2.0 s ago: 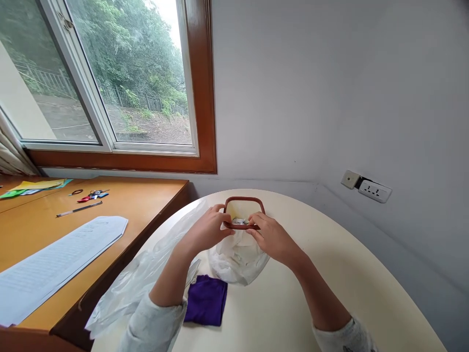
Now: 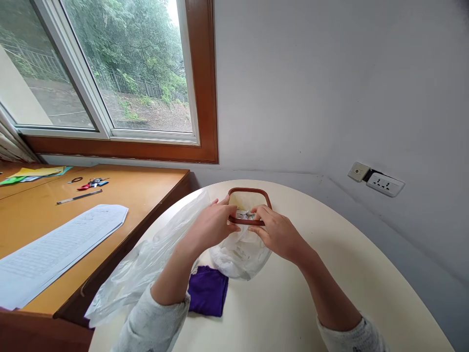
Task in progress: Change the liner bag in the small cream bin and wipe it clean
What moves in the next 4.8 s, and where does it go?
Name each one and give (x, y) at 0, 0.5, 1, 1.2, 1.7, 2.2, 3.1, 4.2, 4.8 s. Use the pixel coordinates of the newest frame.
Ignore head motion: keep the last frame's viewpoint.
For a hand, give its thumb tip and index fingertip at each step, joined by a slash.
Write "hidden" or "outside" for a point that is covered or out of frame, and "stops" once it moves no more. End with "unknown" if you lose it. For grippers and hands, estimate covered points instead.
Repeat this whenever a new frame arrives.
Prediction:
brown plastic bin rim: (249, 206) (249, 204) (248, 205) (247, 205) (247, 206) (247, 205) (247, 204) (252, 196) (252, 189)
left hand: (237, 226)/(231, 226) (236, 225)/(232, 223) (245, 229)/(234, 221) (241, 231)/(233, 221) (238, 231)/(229, 222) (238, 216)/(232, 217) (240, 216)/(230, 219) (246, 215)/(232, 213) (247, 216)/(233, 215)
right hand: (254, 228)/(254, 223) (253, 227)/(253, 222) (254, 226)/(256, 221) (252, 227)/(259, 220) (253, 229)/(265, 222) (260, 221)/(270, 219) (260, 223)/(257, 208) (265, 220)/(275, 222) (263, 217)/(271, 214)

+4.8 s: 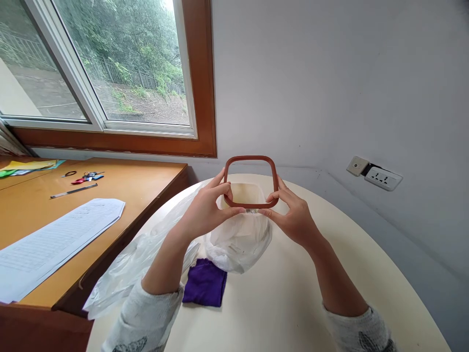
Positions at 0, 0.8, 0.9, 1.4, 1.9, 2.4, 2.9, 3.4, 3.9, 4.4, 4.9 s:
brown plastic bin rim: (251, 182) (251, 184) (251, 184) (248, 183) (313, 196) (327, 218) (324, 221) stops
left hand: (246, 209)/(231, 208) (245, 211)/(231, 211) (245, 210)/(232, 210) (245, 210)/(233, 212) (236, 196)/(233, 197) (228, 194)/(223, 200) (234, 197)/(228, 205) (230, 191)/(225, 193) (226, 194)/(222, 200) (225, 190)/(216, 193) (227, 190)/(211, 196)
right hand: (262, 210)/(270, 207) (262, 212)/(274, 212) (262, 212)/(274, 213) (262, 214)/(273, 216) (313, 222)/(321, 226) (326, 235)/(334, 243) (328, 237)/(332, 240) (337, 232)/(340, 229) (338, 237)/(342, 244) (337, 238)/(340, 243) (327, 235)/(338, 244)

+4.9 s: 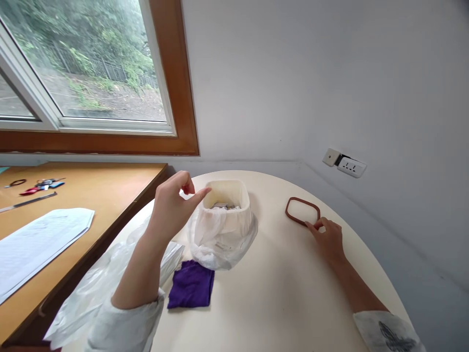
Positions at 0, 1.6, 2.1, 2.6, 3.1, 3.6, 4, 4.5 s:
brown plastic bin rim: (303, 212) (330, 235) stops
white liner bag with rubbish: (224, 234) (242, 232) (245, 227) (245, 202) (249, 195) (247, 188) (244, 189) (251, 179)
left hand: (206, 189)/(188, 197) (216, 219)/(214, 213) (212, 204)/(209, 202) (193, 183)/(193, 177) (176, 172)/(177, 166) (162, 155)/(137, 162) (154, 153)/(150, 149) (169, 142)/(170, 136)
right hand: (307, 223)/(317, 231) (272, 218)/(272, 217) (277, 206)/(280, 204) (290, 179)/(294, 171) (320, 166)/(323, 154) (323, 146)/(314, 155) (303, 182)/(300, 175) (312, 140)/(309, 141)

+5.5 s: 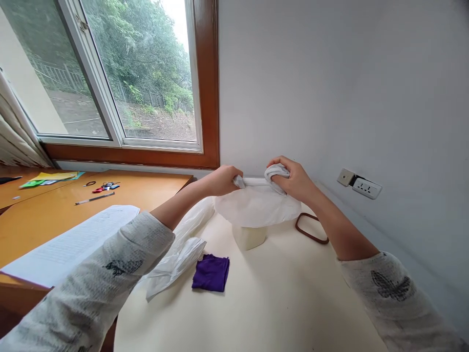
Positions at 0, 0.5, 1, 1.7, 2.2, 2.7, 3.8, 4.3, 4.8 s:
white liner bag with rubbish: (257, 204) (262, 199) (257, 197) (282, 174) (326, 210) (298, 227) (286, 260) (285, 268) (283, 277)
small cream bin: (250, 231) (250, 231) (250, 231) (247, 224) (243, 210) stops
left hand: (240, 189)/(236, 190) (255, 160)/(254, 166) (261, 171)/(258, 157) (260, 220)/(236, 186) (256, 209)/(240, 181) (275, 244)/(300, 219) unknown
right hand: (272, 176)/(267, 170) (260, 172)/(263, 171) (248, 171)/(251, 170) (296, 110)/(288, 123) (319, 109)/(316, 118) (268, 148)/(270, 161) (312, 182)/(314, 178) (287, 254)/(262, 243) (270, 245)/(255, 228)

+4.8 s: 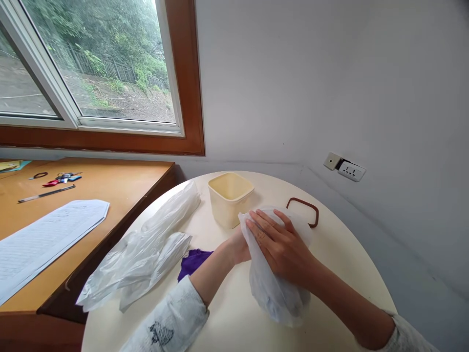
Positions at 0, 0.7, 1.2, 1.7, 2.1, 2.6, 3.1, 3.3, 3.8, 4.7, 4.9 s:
white liner bag with rubbish: (278, 274) (270, 270) (264, 253) (258, 259) (259, 266) (260, 275) (252, 278) (252, 281) (258, 282) (254, 282) (254, 283)
left hand: (260, 212)/(274, 224) (282, 244)/(286, 232) (270, 220)/(272, 215) unknown
right hand: (263, 239)/(246, 222) (277, 215)/(267, 204) (294, 230)/(295, 251) (281, 235)/(261, 243) (276, 213)/(275, 225) (282, 196)/(294, 212) (304, 179)/(303, 189) (306, 183)/(312, 193) (299, 181)/(307, 196) (303, 182)/(310, 190) (310, 181)/(313, 192)

